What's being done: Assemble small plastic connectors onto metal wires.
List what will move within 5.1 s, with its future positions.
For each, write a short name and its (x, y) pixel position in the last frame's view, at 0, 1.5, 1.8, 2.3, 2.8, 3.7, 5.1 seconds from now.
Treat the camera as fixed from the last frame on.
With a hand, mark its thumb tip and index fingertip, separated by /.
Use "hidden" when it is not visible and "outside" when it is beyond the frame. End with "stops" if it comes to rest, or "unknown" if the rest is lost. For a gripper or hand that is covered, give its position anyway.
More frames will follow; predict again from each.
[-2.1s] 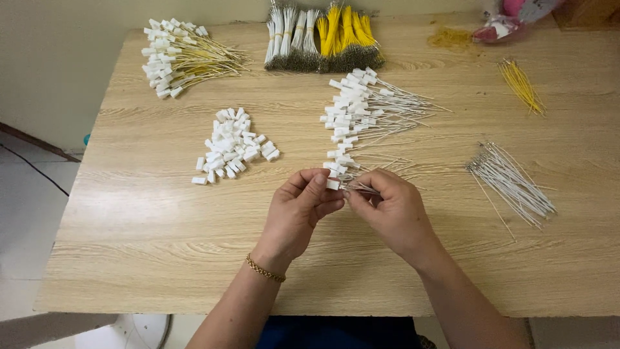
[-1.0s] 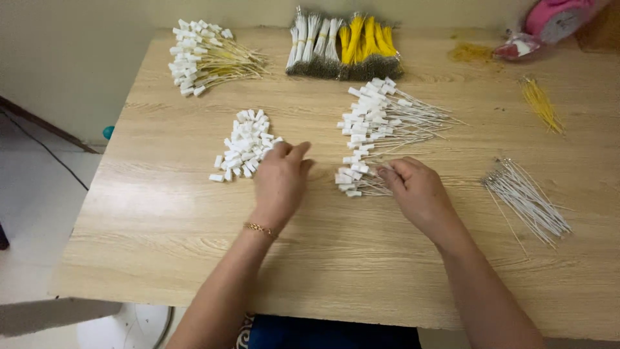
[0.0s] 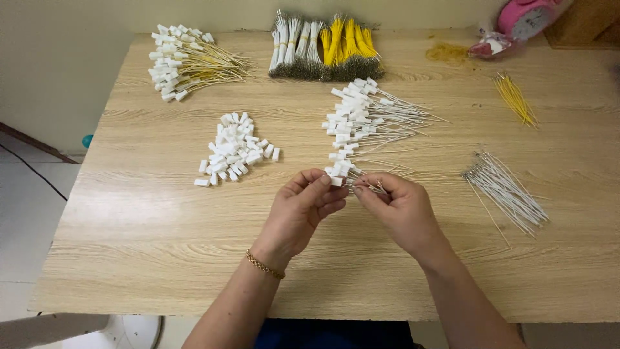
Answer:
first small bunch of white wires: (370, 187) (365, 183) (367, 163) (391, 155) (368, 181) (356, 190) (363, 164)
white plastic connector: (336, 181) (349, 176) (350, 162) hidden hidden hidden hidden
white plastic connector: (276, 154) (276, 154) hidden hidden hidden (326, 186) (349, 163)
left hand: (325, 179)/(323, 176) (339, 175)/(340, 170) (298, 162)/(295, 143) (283, 167)/(291, 163) (293, 168)/(295, 161) (316, 189)/(324, 174) (288, 156)/(281, 137)
right hand: (361, 195)/(358, 185) (357, 185)/(356, 185) (369, 166)/(361, 165) (385, 158)/(386, 143) (358, 190)/(354, 186) (352, 195)/(348, 191) (365, 169)/(358, 167)

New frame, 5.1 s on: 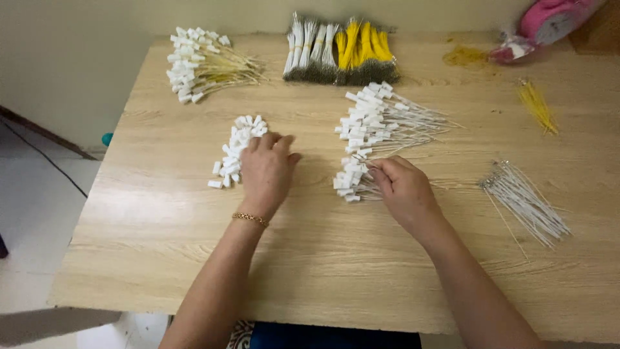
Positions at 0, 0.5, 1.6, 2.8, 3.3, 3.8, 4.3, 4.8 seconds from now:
first small bunch of white wires: (374, 167) (382, 165) (369, 193) (360, 199) (370, 172) (383, 177) (367, 191) (359, 195)
white plastic connector: hidden hidden (340, 188) (344, 194) (353, 173) hidden hidden hidden
white plastic connector: hidden (275, 145) (275, 145) (275, 145) (295, 158) (317, 173) (341, 189) (346, 192)
left hand: (299, 158)/(292, 139) (292, 165)/(293, 161) (332, 191)/(340, 178) (336, 195)/(340, 184) (289, 149)/(281, 134) (294, 144)/(293, 137) (330, 187)/(335, 180) (334, 188)/(339, 182)
right hand: (376, 172)/(369, 170) (381, 172)/(379, 158) (361, 200)/(359, 192) (352, 202)/(356, 202) (369, 180)/(363, 176) (379, 177)/(378, 172) (363, 197)/(359, 193) (363, 198)/(353, 190)

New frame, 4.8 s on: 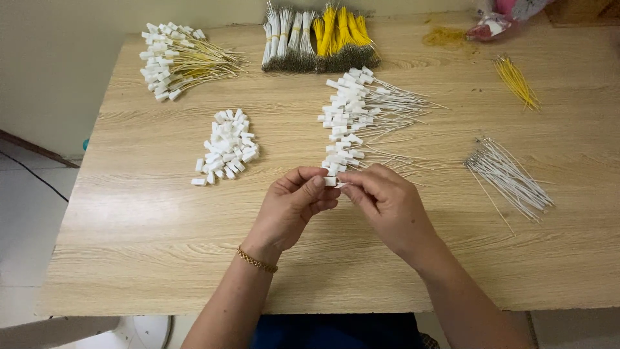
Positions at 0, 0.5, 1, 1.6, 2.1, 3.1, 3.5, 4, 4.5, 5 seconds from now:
second bunch of white wires: hidden hidden (504, 162) (504, 162) (511, 137) (365, 176) (372, 171) (357, 189) (364, 194) (357, 196)
white plastic connector: hidden hidden hidden hidden hidden hidden hidden (319, 184) (323, 192) (328, 196)
left hand: (319, 178)/(325, 172) (324, 176)/(325, 170) (348, 147)/(348, 135) (361, 172)/(369, 153) (444, 220)/(460, 176) (260, 160)/(259, 149) (259, 155)/(259, 151) (322, 196)/(313, 189) (322, 199)/(320, 185) (318, 199)/(321, 186)
right hand: (347, 187)/(337, 179) (345, 183)/(343, 181) (502, 160)/(512, 150) (508, 173)/(509, 169) (517, 148)/(510, 147) (355, 192)/(353, 181) (356, 185)/(356, 180) (338, 197)/(340, 191) (348, 201)/(349, 190) (346, 205)/(343, 196)

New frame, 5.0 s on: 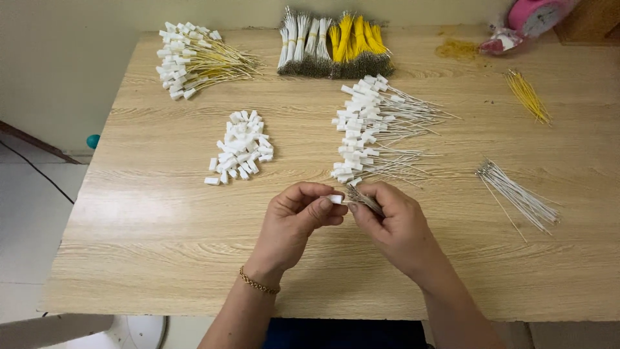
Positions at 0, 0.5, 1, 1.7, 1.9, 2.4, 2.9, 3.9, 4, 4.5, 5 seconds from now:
second bunch of white wires: (364, 200) (357, 205) (460, 163) (410, 185) (405, 186) (357, 231) (376, 193) (376, 204) (375, 205) (361, 211) (363, 209)
white plastic connector: (335, 199) hidden hidden (353, 227) (353, 227) (347, 227) (352, 190) stops
white plastic connector: hidden hidden hidden hidden hidden (310, 181) (335, 193) (336, 201) (338, 202) (339, 208) (346, 189)
white plastic connector: hidden hidden hidden (270, 145) (301, 133) stops
left hand: (325, 201)/(328, 189) (332, 199)/(333, 192) (348, 178)/(349, 171) (267, 155)/(270, 151) (278, 153)/(276, 147) (303, 177)/(307, 164) (331, 198)/(335, 183) (323, 197)/(336, 191) (324, 200)/(337, 193) (328, 203)/(339, 199) (333, 201)/(341, 196)
right hand: (353, 208)/(350, 199) (348, 211)/(346, 203) (443, 161)/(433, 157) (386, 192)/(389, 187) (383, 195)/(383, 185) (356, 244)/(352, 238) (366, 197)/(358, 200) (368, 213)/(364, 209) (366, 214)/(364, 211) (363, 218)/(355, 212) (359, 218)/(358, 206)

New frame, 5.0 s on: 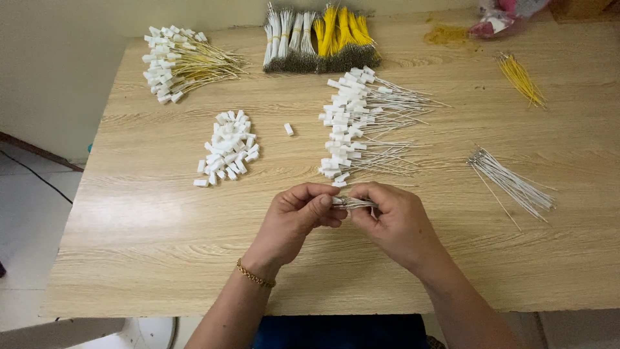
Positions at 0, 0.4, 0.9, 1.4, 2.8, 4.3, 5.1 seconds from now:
second bunch of white wires: (355, 203) (362, 168) (383, 164) (374, 180) (369, 185) (420, 146) (476, 128)
white plastic connector: (338, 184) (343, 170) hidden hidden hidden hidden hidden
white plastic connector: (289, 129) (289, 129) (315, 150) (345, 175) (338, 189) hidden hidden
left hand: (324, 197)/(333, 191) (340, 178)/(344, 170) (300, 131)/(298, 129) (337, 180)/(340, 171) (326, 181)/(334, 180) (334, 176)/(333, 169) (341, 178)/(342, 173)
right hand: (351, 213)/(349, 200) (374, 181)/(362, 178) (383, 167)/(378, 170) (363, 194)/(361, 186) (356, 197)/(355, 197) (409, 144)/(404, 145) (455, 110)/(449, 110)

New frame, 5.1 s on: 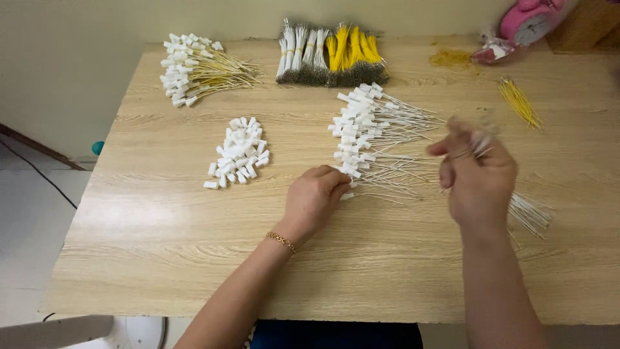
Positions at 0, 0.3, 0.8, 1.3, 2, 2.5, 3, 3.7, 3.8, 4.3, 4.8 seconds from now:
second bunch of white wires: (480, 145) (426, 168) (400, 180) (392, 187) (371, 193) (362, 194) (362, 197) (378, 177) (369, 183) (345, 198) (352, 199)
white plastic connector: (210, 184) (210, 184) (210, 184) (210, 184) (331, 186) (328, 187) (339, 189) hidden hidden hidden hidden
left hand: (347, 187)/(348, 183) (331, 183)/(332, 172) (267, 165)/(274, 155) (214, 193)/(215, 183) (328, 191)/(326, 177) (325, 192)/(323, 178) (337, 194)/(337, 179) (309, 164)/(309, 143) (299, 157)/(305, 140) (325, 161)/(355, 153) (336, 168)/(360, 166)
right hand: (460, 128)/(454, 127) (405, 163)/(402, 157) (383, 185)/(377, 180) (374, 193)/(372, 190) (359, 201)/(358, 197) (351, 202)/(349, 194) (354, 203)/(353, 198) (385, 193)/(378, 175) (374, 200)/(365, 185) (360, 209)/(343, 202) (360, 210)/(350, 203)

